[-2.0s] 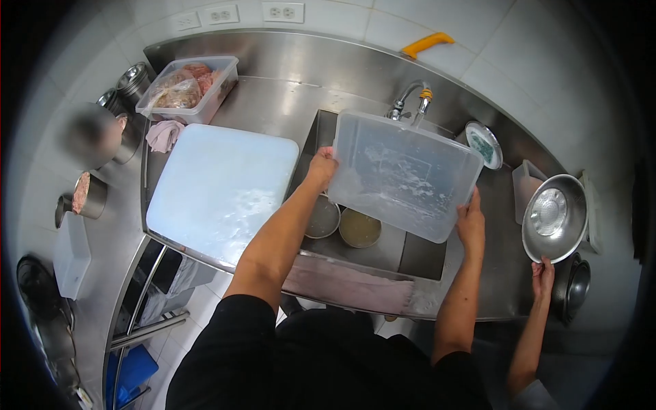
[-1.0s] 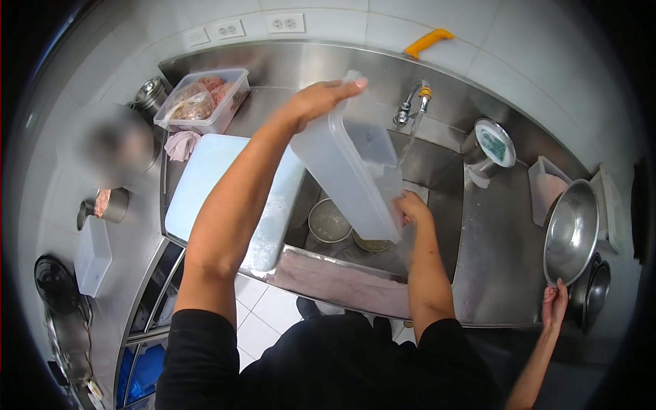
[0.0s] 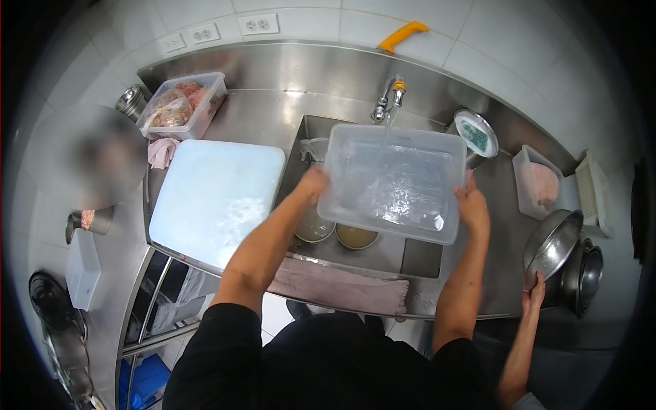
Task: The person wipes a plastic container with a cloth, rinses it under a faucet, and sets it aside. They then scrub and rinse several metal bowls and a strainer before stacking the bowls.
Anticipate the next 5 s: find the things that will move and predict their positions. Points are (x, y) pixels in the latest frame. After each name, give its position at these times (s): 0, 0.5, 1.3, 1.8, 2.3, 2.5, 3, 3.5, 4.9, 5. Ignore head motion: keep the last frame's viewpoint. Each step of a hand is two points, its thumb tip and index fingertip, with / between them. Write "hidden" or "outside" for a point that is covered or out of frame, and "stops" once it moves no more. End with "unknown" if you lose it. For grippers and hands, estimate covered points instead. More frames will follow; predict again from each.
large translucent plastic container: (393, 182) (347, 164) (362, 173) (355, 161) (322, 126) (315, 115) (265, 108) (98, 175) (59, 282) (59, 282)
small steel pot with white contents: hidden hidden hidden hidden hidden hidden hidden (54, 256) (68, 232) (73, 226)
left hand: (332, 180)/(334, 179) (311, 137)/(311, 118) (349, 145)/(354, 121) (315, 193)/(303, 177) (284, 149)/(279, 158) (278, 143)/(278, 147) (232, 124)/(258, 124) (95, 182)/(101, 171) (68, 298)/(59, 301) (74, 299)/(62, 292)
right hand: (456, 189)/(470, 172) (388, 200)/(397, 190) (389, 147)/(389, 136) (376, 168)/(388, 150) (314, 213)/(341, 186) (303, 208)/(324, 180) (221, 171)/(209, 144) (94, 237)/(82, 238) (66, 227)/(66, 221) (76, 226)/(74, 221)

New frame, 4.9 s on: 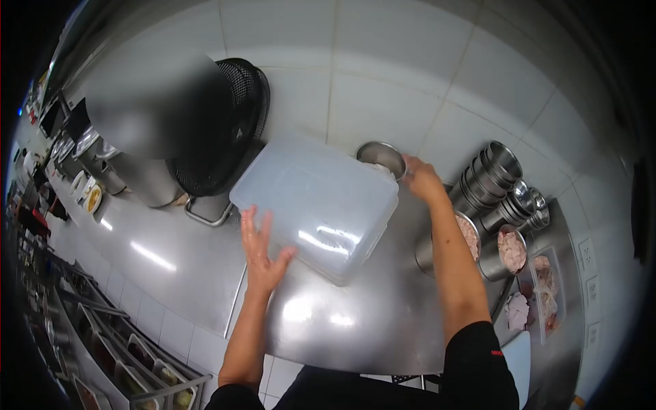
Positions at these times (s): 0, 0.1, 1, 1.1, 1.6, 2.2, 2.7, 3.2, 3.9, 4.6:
large translucent plastic container: (314, 203) (314, 201) (320, 208) (320, 206) (338, 174) (342, 179) stops
shallow translucent plastic container: (323, 220) (323, 220) (320, 227) (321, 225) (339, 197) (336, 202) stops
small steel pot with white contents: (380, 164) (381, 161) (435, 186) stops
steel pot full of raw meat chunks: (504, 253) (504, 253) (504, 253) (504, 253) (504, 253) (504, 253) (504, 253) (504, 254) (501, 279) (469, 307)
left hand: (297, 248)/(268, 212) (307, 268)/(300, 222) (259, 192)/(248, 179) (262, 198)/(249, 184) (291, 174)/(270, 163) (195, 230)/(190, 222) (337, 267)/(339, 254) (369, 294)/(359, 261) (384, 289)/(367, 262) (467, 295)/(454, 292)
right hand: (401, 173)/(403, 161) (395, 183)/(396, 171) (382, 205)/(404, 191) (384, 204)/(403, 190) (360, 209)/(364, 183) (380, 283)/(387, 257) (496, 275)/(508, 262) (527, 257)/(531, 248) (496, 306)/(505, 306) (465, 340)/(481, 336)

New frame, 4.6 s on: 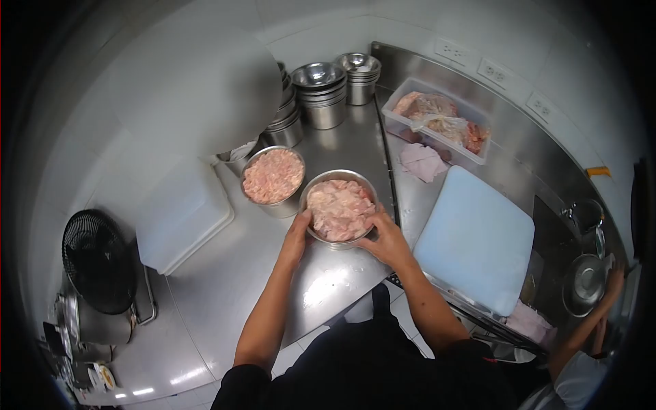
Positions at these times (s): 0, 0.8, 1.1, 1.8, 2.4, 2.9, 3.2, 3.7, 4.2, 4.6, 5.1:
steel pot full of raw meat chunks: (340, 209) (392, 188) (482, 182) (601, 247) (516, 213) (416, 241) (337, 256) (337, 256) (330, 244) stops
left hand: (306, 210)/(313, 211) (376, 189)/(375, 176) (459, 166)/(458, 165) (593, 252)/(605, 229) (503, 214)/(495, 207) unknown
right hand: (356, 243)/(369, 225) (429, 231)/(449, 195) (477, 180)/(495, 159) (590, 255)/(593, 249) (574, 218)/(574, 208) unknown

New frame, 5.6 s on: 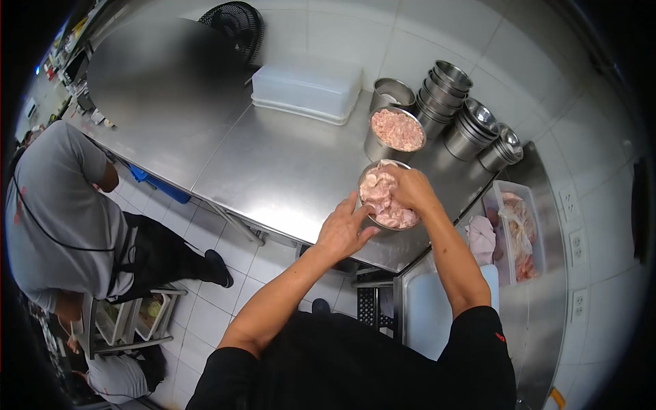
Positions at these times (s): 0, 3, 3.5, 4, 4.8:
steel pot half filled with raw meat: hidden (48, 209) (46, 210) (90, 151) (250, 163)

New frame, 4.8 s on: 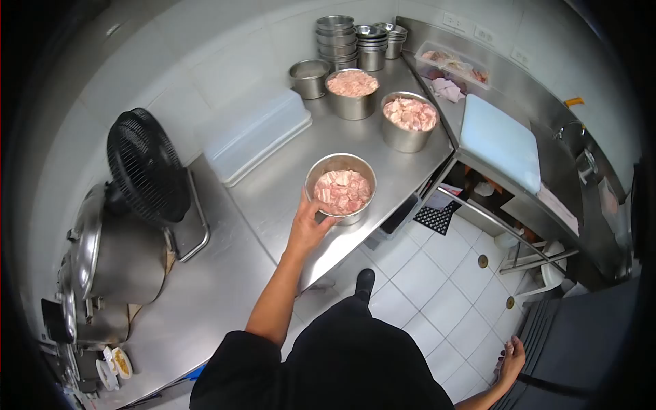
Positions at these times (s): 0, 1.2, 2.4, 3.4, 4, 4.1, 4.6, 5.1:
steel pot half filled with raw meat: (341, 190) (349, 174) outside hidden hidden hidden hidden hidden
left hand: (336, 222)/(327, 213) (366, 205)/(354, 206) outside outside (401, 319)/(402, 300) (410, 307)/(410, 289) (465, 188)/(457, 174) (513, 156)/(504, 139)
right hand: (510, 343)/(512, 337) (472, 117)/(466, 111) (196, 297)/(191, 282) (210, 344)/(212, 332) (454, 378)/(455, 381) (445, 386)/(445, 390) (517, 317)/(518, 316) (583, 213)/(585, 209)

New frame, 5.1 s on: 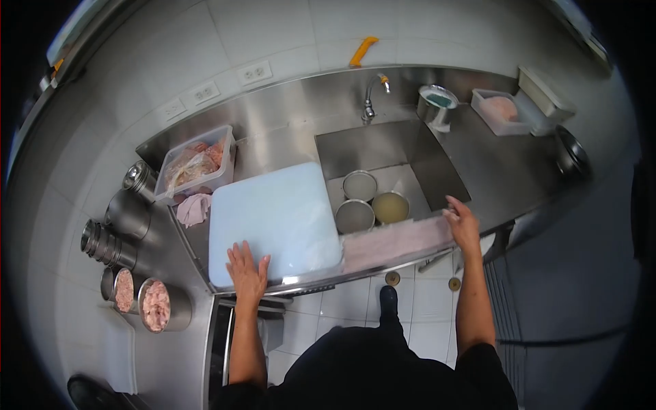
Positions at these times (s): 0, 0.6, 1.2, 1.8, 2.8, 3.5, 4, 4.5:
green scouring sponge: (439, 99) (439, 99) (439, 99) (439, 99) (430, 98) (427, 89) (404, 128) (371, 182)
small cylindrical steel pot: (390, 209) (390, 209) (390, 209) (390, 209) (390, 209) (395, 200) (399, 185) (363, 166)
left hand: (265, 259)/(245, 245) (397, 206)/(383, 191) (384, 213)/(370, 206) (388, 188)/(375, 188) (403, 184)/(391, 182) (400, 201)/(395, 200) (401, 165)/(398, 168) (341, 166)/(357, 165)
right hand: (446, 213)/(449, 199) (379, 134)/(385, 123) (373, 124)/(371, 130) (371, 126)/(372, 113) (434, 105)/(425, 95) (427, 99)/(426, 88) (414, 176)/(410, 182) (373, 189)/(359, 179)

